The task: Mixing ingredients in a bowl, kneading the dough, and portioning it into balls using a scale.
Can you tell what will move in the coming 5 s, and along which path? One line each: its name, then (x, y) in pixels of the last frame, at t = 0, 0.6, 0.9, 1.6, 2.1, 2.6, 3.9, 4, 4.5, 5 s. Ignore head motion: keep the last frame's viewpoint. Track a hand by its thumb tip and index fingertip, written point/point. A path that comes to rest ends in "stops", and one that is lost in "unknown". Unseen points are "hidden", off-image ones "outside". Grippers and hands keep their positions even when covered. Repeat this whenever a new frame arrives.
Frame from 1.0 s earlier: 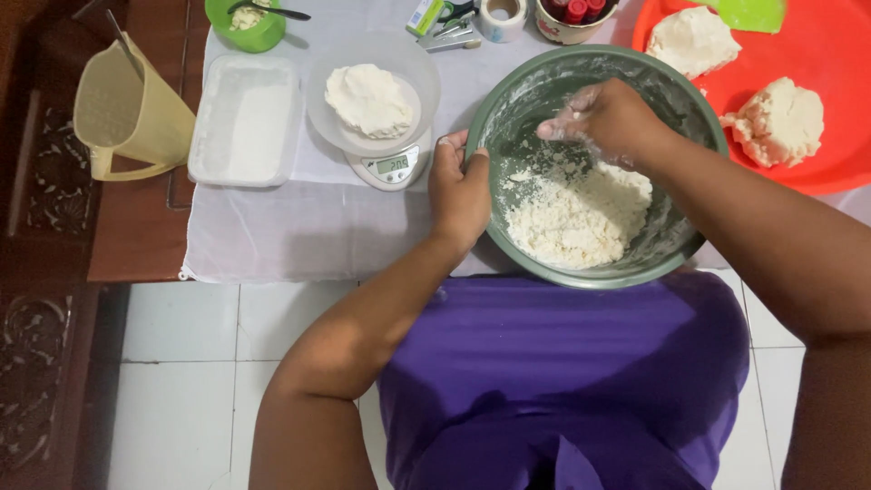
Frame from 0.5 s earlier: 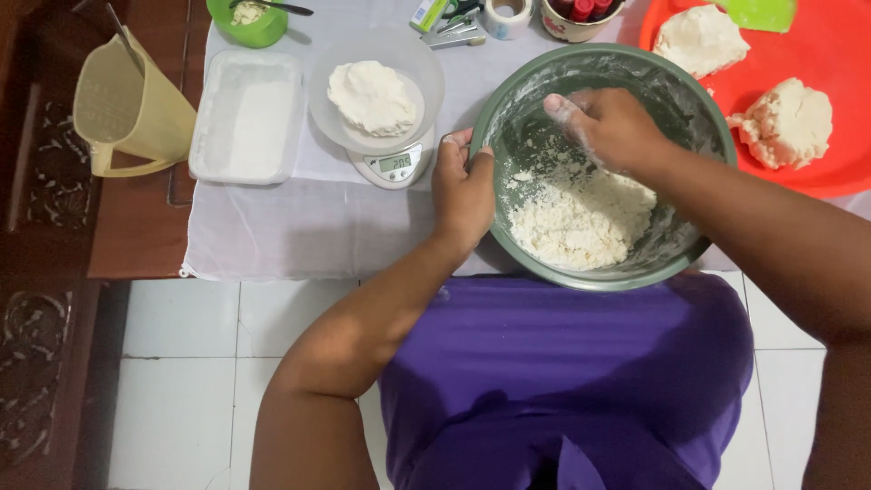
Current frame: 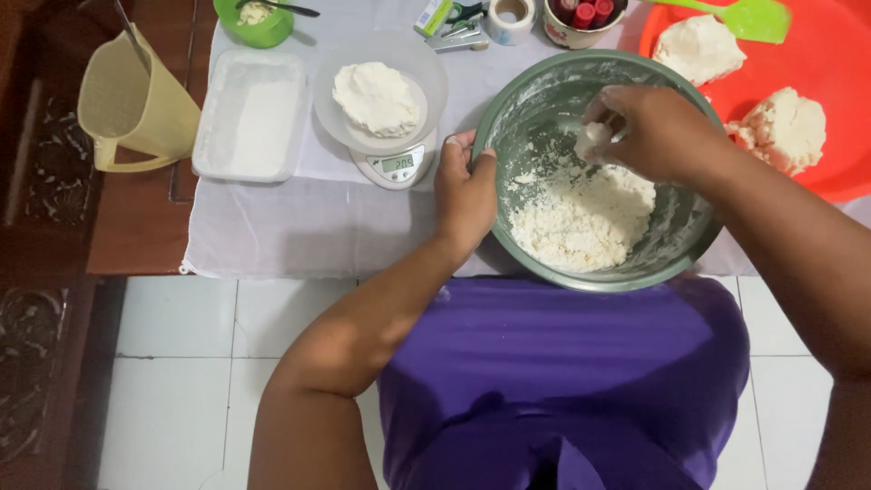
small lump of white dough: (592, 139) (591, 147) (550, 86) (355, 78) (352, 85) stops
right hand: (593, 160)/(592, 123) (604, 156)/(599, 121) (559, 103)/(556, 69) (370, 86)/(366, 50) (377, 78)/(373, 38) (581, 152)/(583, 130) (572, 152)/(570, 123) (572, 151)/(569, 126) (523, 189)/(518, 181) (517, 186)/(529, 185)

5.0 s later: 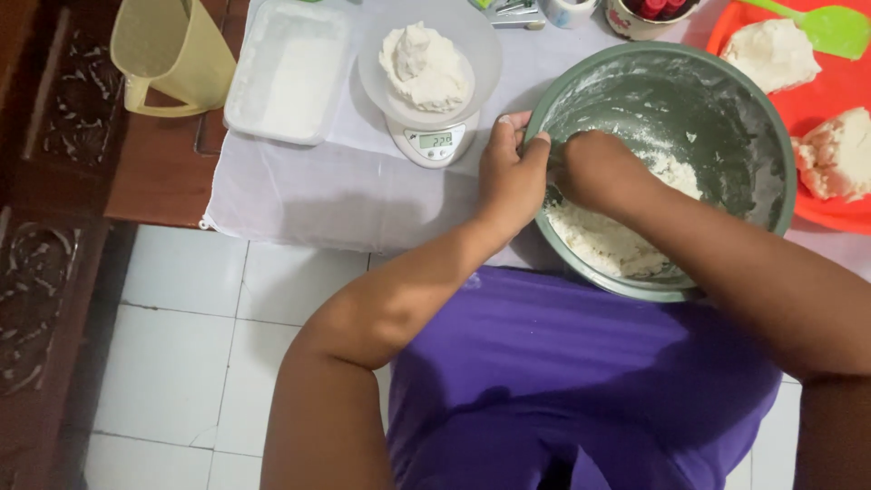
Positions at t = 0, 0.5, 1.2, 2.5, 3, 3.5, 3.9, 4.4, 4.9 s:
green mixing bowl: (659, 170) (666, 171) (654, 167) (665, 165) (663, 167) (665, 168) (669, 167) (674, 166) (681, 167)
right hand: (564, 173)/(576, 173) (575, 162)/(576, 161) (484, 23)/(481, 11) (644, 125)/(640, 100) (632, 151)/(633, 127) (628, 151)/(619, 125) (595, 88)/(601, 48) (459, 74)/outside (450, 79)/(446, 19)

